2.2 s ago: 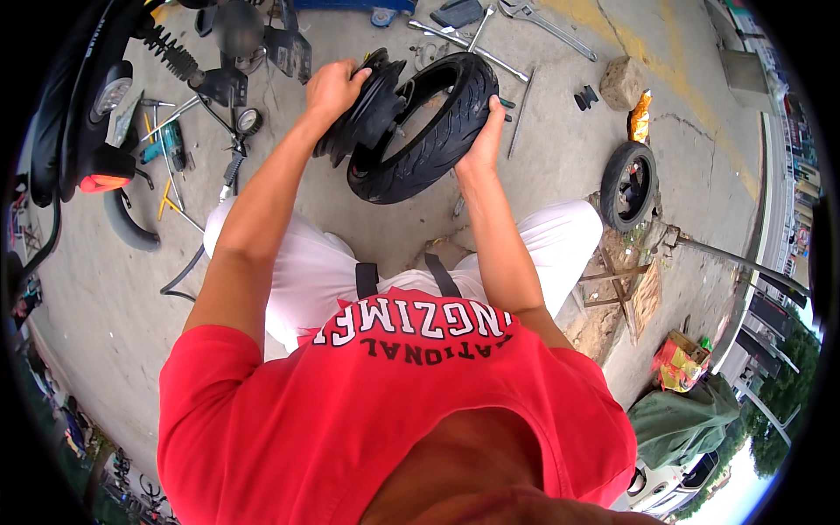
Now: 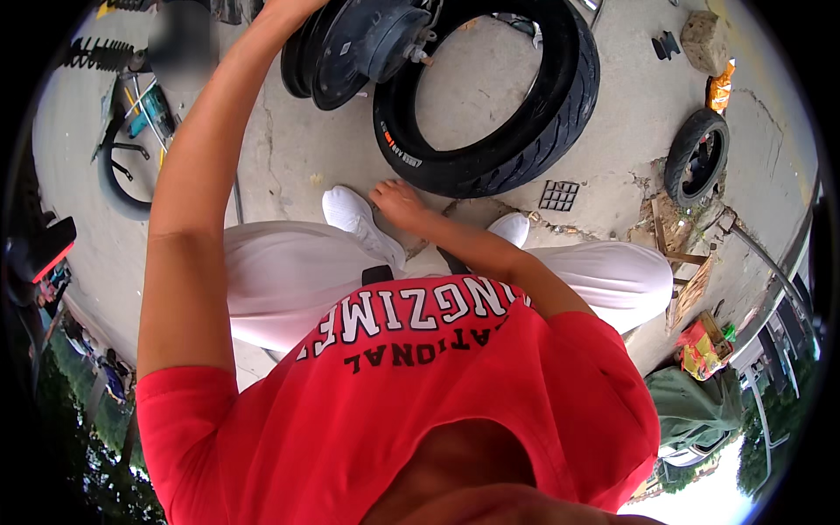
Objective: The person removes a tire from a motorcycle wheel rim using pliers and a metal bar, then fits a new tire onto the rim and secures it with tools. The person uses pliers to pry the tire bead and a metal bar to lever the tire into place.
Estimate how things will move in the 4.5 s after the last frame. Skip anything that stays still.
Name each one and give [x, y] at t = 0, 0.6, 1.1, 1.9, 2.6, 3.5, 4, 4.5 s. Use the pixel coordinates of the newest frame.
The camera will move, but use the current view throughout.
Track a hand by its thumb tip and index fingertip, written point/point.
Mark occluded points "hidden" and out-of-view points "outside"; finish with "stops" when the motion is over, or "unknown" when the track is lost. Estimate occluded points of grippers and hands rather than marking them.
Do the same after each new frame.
black wheel rim with hub motor: [354, 42] [366, 27] [367, 24] [358, 40] [374, 72] [349, 64] [341, 73] [331, 86]
new black tire with red and white label: [486, 89] [486, 89] [486, 89] [486, 88] [466, 112] [466, 111] [435, 110] [438, 116]
left hand: outside outside outside outside/[320, 3] [406, 29]/outside [414, 6]/outside [344, 32]/[347, 7] [317, 52]/[329, 6]
right hand: [386, 203]/[379, 198] [412, 191]/[409, 186] [559, 7]/[565, 1] outside/[525, 3] [530, 33]/[527, 20] [529, 26]/[521, 19] [477, 10]/[472, 19] [471, 12]/[472, 7]

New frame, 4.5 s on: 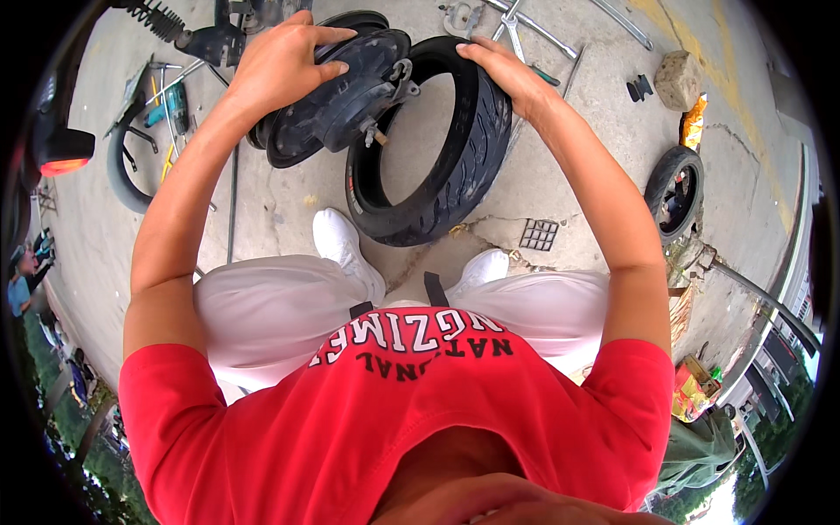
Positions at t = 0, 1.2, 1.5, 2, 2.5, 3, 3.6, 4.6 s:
black wheel rim with hub motor: [340, 97] [365, 65] [373, 58] [374, 55] [374, 51] [371, 55] [375, 54] [368, 65]
new black tire with red and white label: [428, 142] [625, 149] [603, 150] [598, 144] stops
green-handled pliers: [543, 76] [543, 76] [543, 76] [543, 76] [543, 76] [543, 76] [543, 76] [499, 84]
silver open-end wrench: [514, 37] [514, 37] [514, 37] [514, 37] [514, 37] [514, 42] [549, 37] [544, 56]
left hand: [334, 66]/[350, 29] [381, 28]/outside [400, 2]/outside outside outside outside outside [398, 6]/outside
right hand: [462, 49]/[464, 48] [633, 220]/[627, 199] [618, 212]/[605, 198] [495, 64]/[481, 24] [436, 41]/[427, 4] [496, 79]/[505, 61] [538, 63]/[548, 54] [522, 98]/[520, 87]

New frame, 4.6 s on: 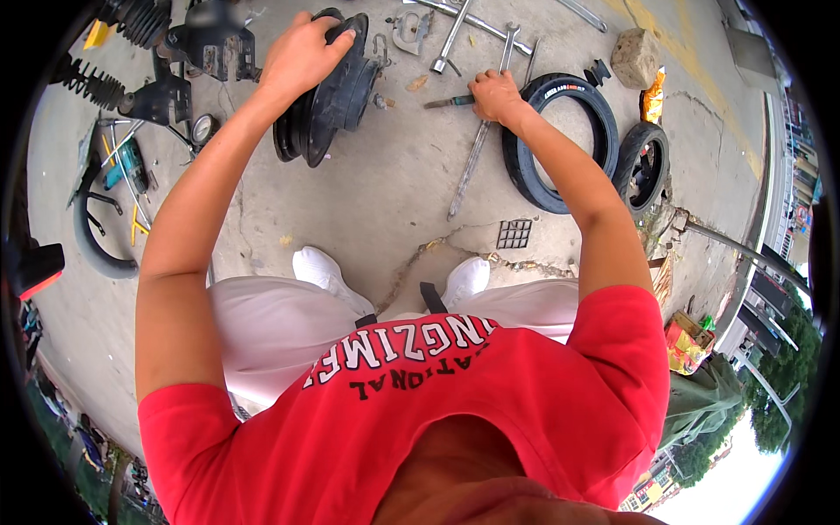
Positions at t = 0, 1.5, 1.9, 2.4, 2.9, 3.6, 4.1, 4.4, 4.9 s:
black wheel rim with hub motor: [325, 100] [328, 117] [326, 122] [322, 127] [322, 113] [313, 83] [304, 80] stops
green-handled pliers: [462, 100] [358, 79] [349, 73] [369, 83] [363, 79] [367, 94] stops
left hand: [349, 32]/[333, 20] [356, 39]/[342, 25] [353, 43]/[339, 28] [349, 42]/[337, 33] [349, 48]/[312, 33] [303, 48]/[291, 64] [287, 52]/[276, 73] [285, 50]/[276, 71] [288, 48]/[280, 65]
right hand: [482, 103]/[478, 91] [383, 65]/[370, 79] [380, 59]/[368, 71] [392, 50]/[366, 56] [366, 71]/[346, 81] [343, 92]/[332, 91] [333, 99]/[326, 88] [331, 108]/[325, 93] [331, 96]/[320, 89]

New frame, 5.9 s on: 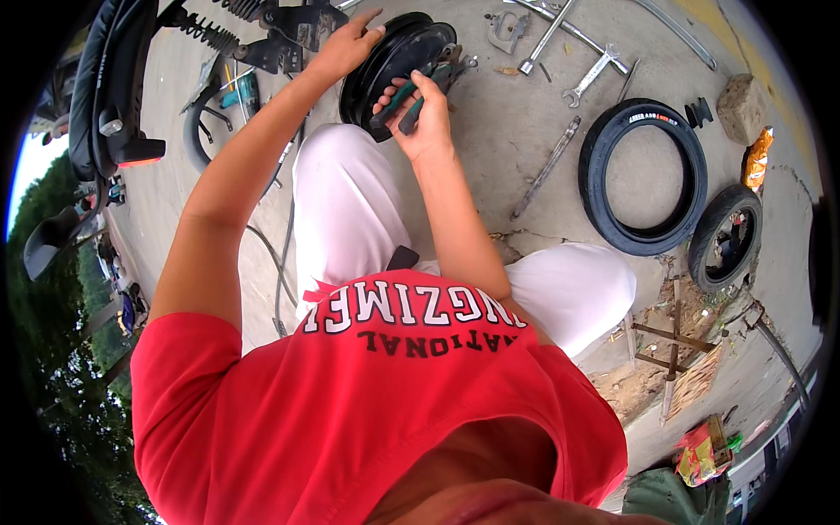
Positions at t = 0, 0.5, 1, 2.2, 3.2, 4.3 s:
green-handled pliers: [417, 89] [420, 82] [420, 79] [431, 92] [438, 90] [420, 93]
left hand: [382, 28]/[378, 14] [401, 110]/[370, 100] [403, 132]/[378, 114] [434, 129]/[404, 129] [434, 134]/[407, 124] [407, 138]/[378, 118]
right hand: [418, 72]/[399, 81] [397, 86]/[383, 90] [391, 87]/[382, 88] [535, 183]/[541, 180] [465, 208]/[471, 204] [566, 304]/[553, 307]

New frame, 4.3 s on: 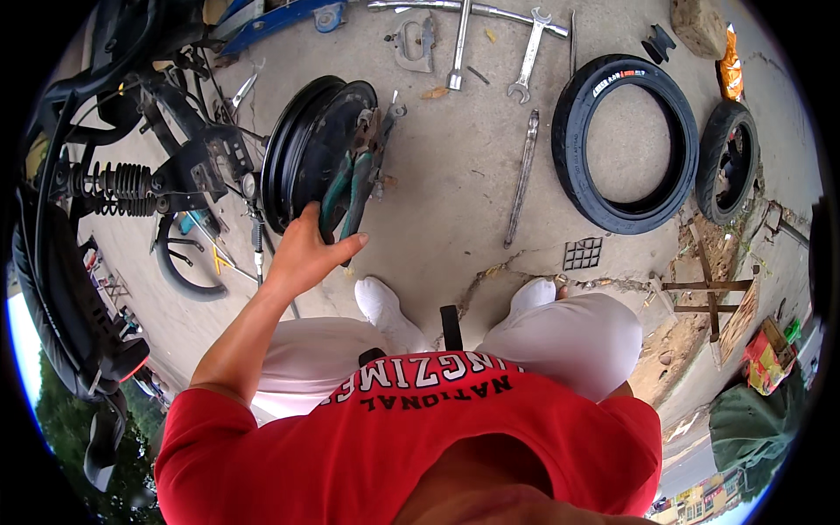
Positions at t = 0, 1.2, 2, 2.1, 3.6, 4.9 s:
black wheel rim with hub motor: [318, 151] [329, 175] [345, 112] [342, 109] [363, 60] [317, 86]
green-handled pliers: [350, 177] [368, 211] [357, 154] [353, 149] hidden [342, 95]
left hand: [360, 238]/[323, 222] [370, 256]/[335, 236] [346, 207]/[331, 177] [343, 201]/[329, 173] [376, 127]/[359, 105] [348, 122]/[337, 126]
right hand: [591, 289]/[580, 295] [389, 180]/[378, 192] [419, 126]/[404, 146] [415, 121]/[401, 142] [213, 73]/[222, 66] [260, 19]/[269, 30]

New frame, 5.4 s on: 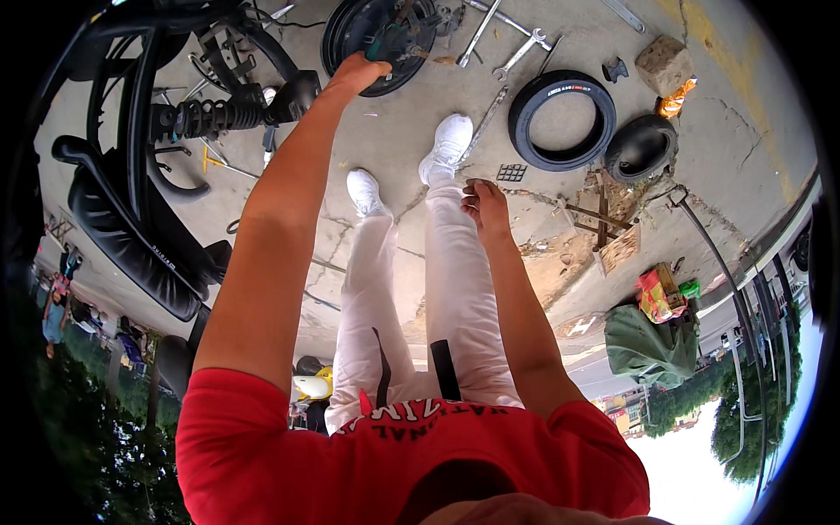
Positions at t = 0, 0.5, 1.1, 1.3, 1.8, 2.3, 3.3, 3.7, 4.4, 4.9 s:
green-handled pliers: [385, 42] [384, 42] [389, 55] [387, 57] [383, 56] [375, 60] [377, 63] [379, 65] [367, 71] [370, 72]
left hand: [387, 70]/[372, 68] [389, 68]/[370, 63] [392, 80]/[368, 75] [385, 82]/[360, 79] [374, 85]/[352, 78] [364, 86]/[348, 71] [371, 69]/[358, 79] [374, 72]/[358, 77] [374, 18]/[352, 3] [376, 20]/[354, 2]
right hand: [479, 183]/[469, 181] [478, 171]/[468, 171] [404, 83]/[395, 86] [373, 70]/[367, 74] [357, 70]/[357, 72] [346, 73]/[350, 69] [355, 68]/[356, 63] [359, 78]/[360, 70] [346, 81]/[350, 69] [348, 85]/[353, 72]

